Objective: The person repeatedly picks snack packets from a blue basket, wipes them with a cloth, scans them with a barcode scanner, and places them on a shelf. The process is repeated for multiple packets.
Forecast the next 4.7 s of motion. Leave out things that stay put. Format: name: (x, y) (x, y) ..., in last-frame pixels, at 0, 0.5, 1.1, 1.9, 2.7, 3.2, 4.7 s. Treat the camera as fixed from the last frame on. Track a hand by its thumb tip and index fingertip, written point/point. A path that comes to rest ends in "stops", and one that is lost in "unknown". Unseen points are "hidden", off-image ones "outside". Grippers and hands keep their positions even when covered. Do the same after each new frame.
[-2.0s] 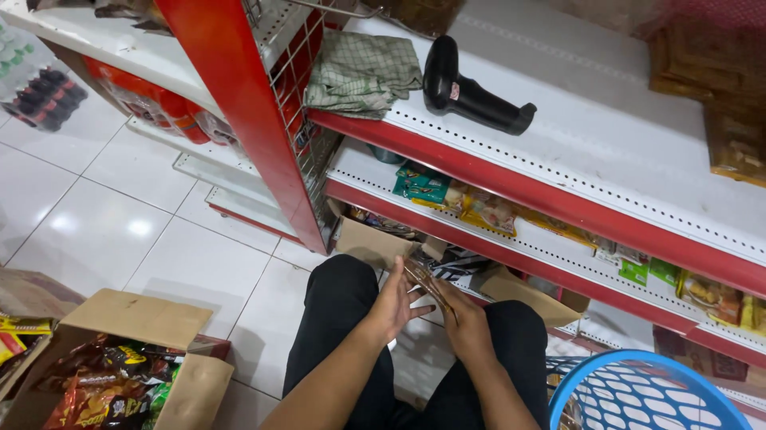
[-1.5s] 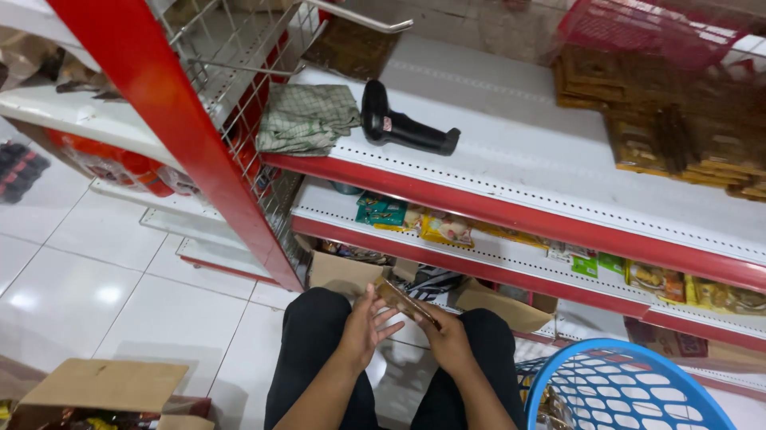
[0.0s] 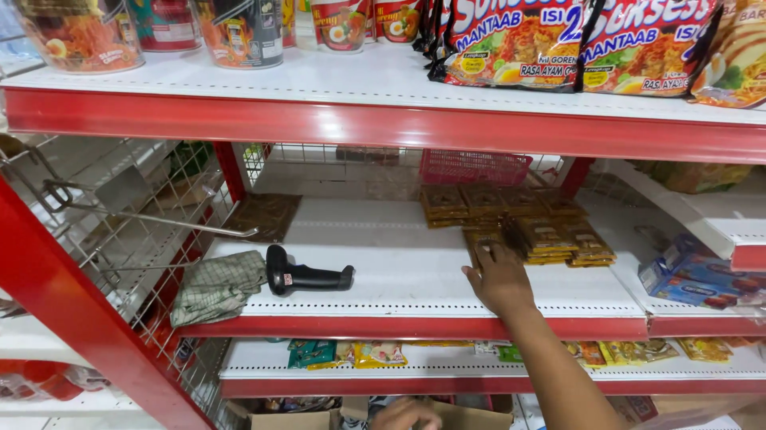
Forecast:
brown and gold snack packet: (486, 244) (490, 241) (490, 239) (488, 238) (487, 240) (508, 232) (508, 232)
right hand: (467, 268)/(479, 248) (475, 257)/(487, 248) (471, 259)/(483, 243) (466, 263)/(474, 251) (467, 259)/(480, 242) (516, 358)/(523, 329) outside

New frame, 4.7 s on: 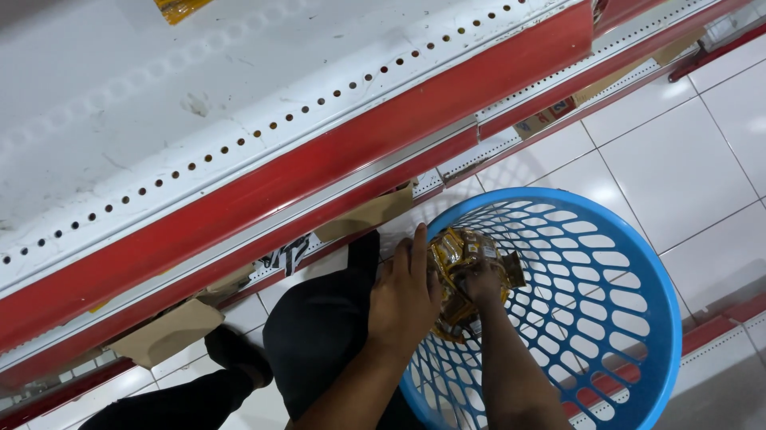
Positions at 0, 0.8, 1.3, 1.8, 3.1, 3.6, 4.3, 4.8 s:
green checked cloth: outside outside outside outside outside (143, 416) outside outside
brown and gold snack packet: hidden (475, 280) (501, 332) (340, 423) (87, 429) (123, 415) (231, 416) (190, 382)
left hand: (434, 277)/(417, 226) (432, 280)/(417, 230) (456, 323)/(423, 283) outside/(274, 414) outside/(68, 401) (62, 428)/(109, 381) (143, 383)/(195, 350) (101, 400)/(157, 358)
right hand: (469, 270)/(474, 257) (499, 267)/(496, 271) (540, 331)/(525, 296) (368, 412)/(361, 374) outside (169, 402)/(167, 343) outside (242, 425)/(222, 421)

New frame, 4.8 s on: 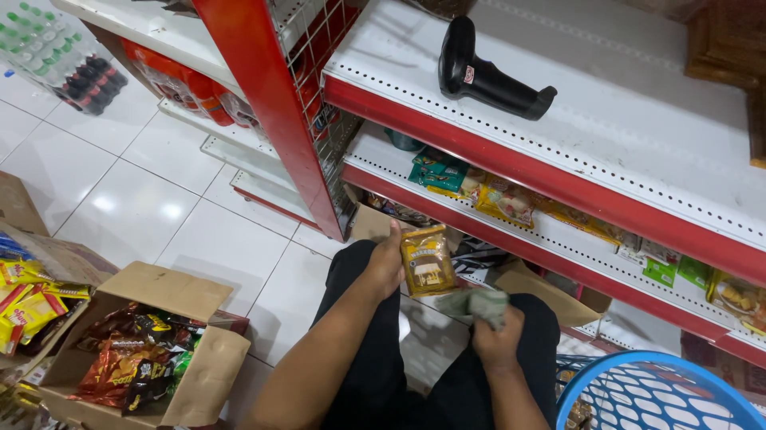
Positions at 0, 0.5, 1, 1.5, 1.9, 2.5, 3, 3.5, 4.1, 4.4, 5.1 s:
black barcode scanner: (487, 79) (487, 79) (487, 79) (487, 79) (487, 79) (482, 154) (440, 280) (437, 272) (477, 81) (492, 114) (492, 114)
green checked cloth: (476, 306) (414, 282) (372, 292) (385, 47) (373, 67) stops
brown and gold snack packet: (427, 260) (399, 275) (375, 248) (388, 249) (384, 252) (376, 243) (379, 247) (380, 251) (412, 244) (414, 237) (465, 281)
left hand: (392, 222)/(421, 232) (391, 220)/(422, 241) (382, 216)/(400, 247) (355, 200)/(402, 224) (364, 204)/(416, 221) (335, 203)/(396, 212) (343, 202)/(408, 205) (343, 203)/(406, 209) (414, 234)/(421, 217) (413, 234)/(423, 215) (455, 272)/(456, 260)
right hand: (477, 308)/(471, 295) (410, 305)/(406, 266) (380, 309)/(358, 277) (381, 123)/(382, 65) (370, 77)/(409, 23) (472, 168)/(489, 160) (465, 272)/(440, 303) (465, 265)/(442, 290) (452, 96)/(489, 74) (438, 200)/(462, 154) (478, 301)/(472, 290)

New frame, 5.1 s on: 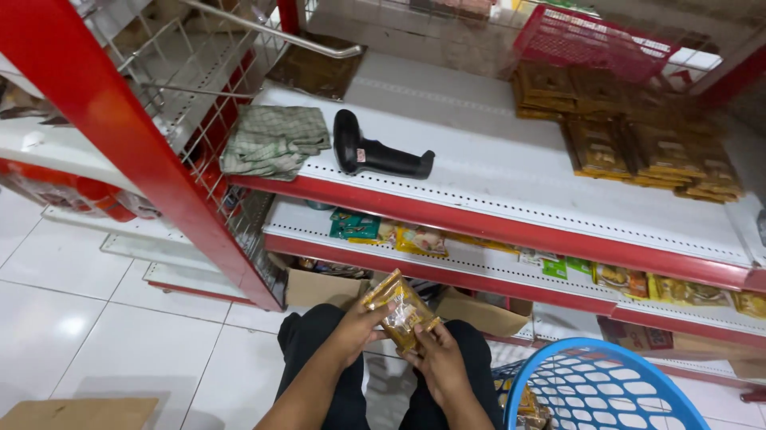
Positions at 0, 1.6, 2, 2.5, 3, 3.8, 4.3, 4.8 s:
brown and gold snack packet: (402, 311) (606, 162) stops
left hand: (394, 304)/(394, 293) (523, 333)/(514, 329) (599, 207)/(592, 152) (586, 193)/(577, 149) (597, 204)/(587, 155) (586, 155)/(538, 141) (578, 172)/(553, 135) (587, 236)/(570, 177)
right hand: (421, 326)/(415, 317) (650, 173)/(628, 206) (752, 200)/outside (736, 199)/outside (740, 197)/outside (751, 207)/(763, 211) (759, 202)/outside (738, 224)/(764, 217)

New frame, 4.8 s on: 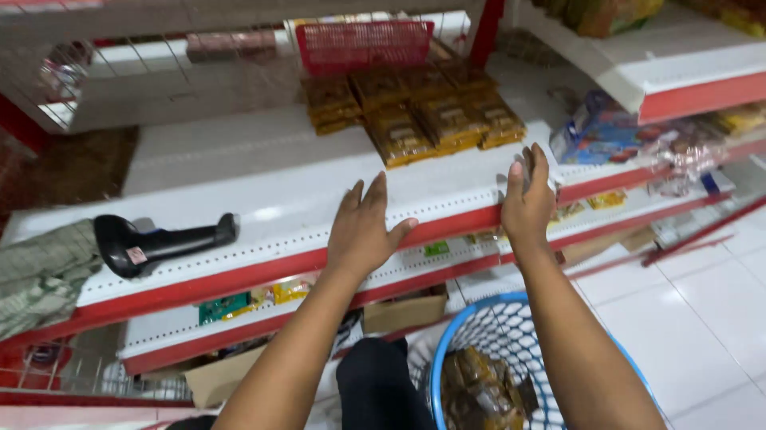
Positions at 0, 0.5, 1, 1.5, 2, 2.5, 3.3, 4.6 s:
green checked cloth: (46, 277) (46, 277) (46, 277) (46, 277) (46, 277) (46, 277) (46, 277) (84, 402)
brown and gold snack packet: hidden hidden hidden hidden hidden (509, 359) outside (228, 425)
left hand: (414, 224)/(379, 176) (487, 367)/(482, 350) (461, 358)/(461, 353) (460, 361)/(456, 355) (460, 355)/(458, 351) (486, 355)/(477, 340) outside/(276, 406) (185, 417)/(218, 398)
right hand: (520, 165)/(540, 148) (525, 369)/(514, 364) (451, 375)/(455, 372) (485, 387)/(489, 376) (505, 387)/(509, 391) (535, 365)/(527, 365) outside (132, 404)/(114, 368)

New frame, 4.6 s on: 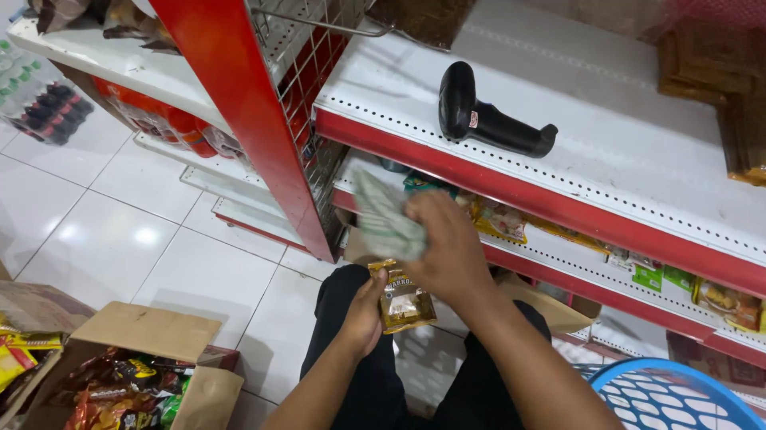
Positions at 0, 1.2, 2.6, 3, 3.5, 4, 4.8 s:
black barcode scanner: (491, 119) (491, 119) (488, 97) (469, 215) (441, 288) (466, 115) (467, 132)
green checked cloth: (385, 217) (498, 319) (349, 102) stops
brown and gold snack packet: (403, 299) (421, 310) (380, 266) (379, 266) (383, 267) (385, 272) (417, 287)
left hand: (380, 270)/(401, 272) (402, 285)/(440, 289) (356, 254)/(381, 247) (351, 258)/(381, 248) (359, 259)/(385, 247) (353, 254)/(396, 247) (414, 323)/(409, 269)
right hand: (402, 242)/(410, 205) (494, 331)/(498, 299) (461, 124)/(516, 69) (478, 235)/(472, 222) (463, 290)/(453, 317) (453, 140)/(483, 108) (444, 308)/(439, 295)

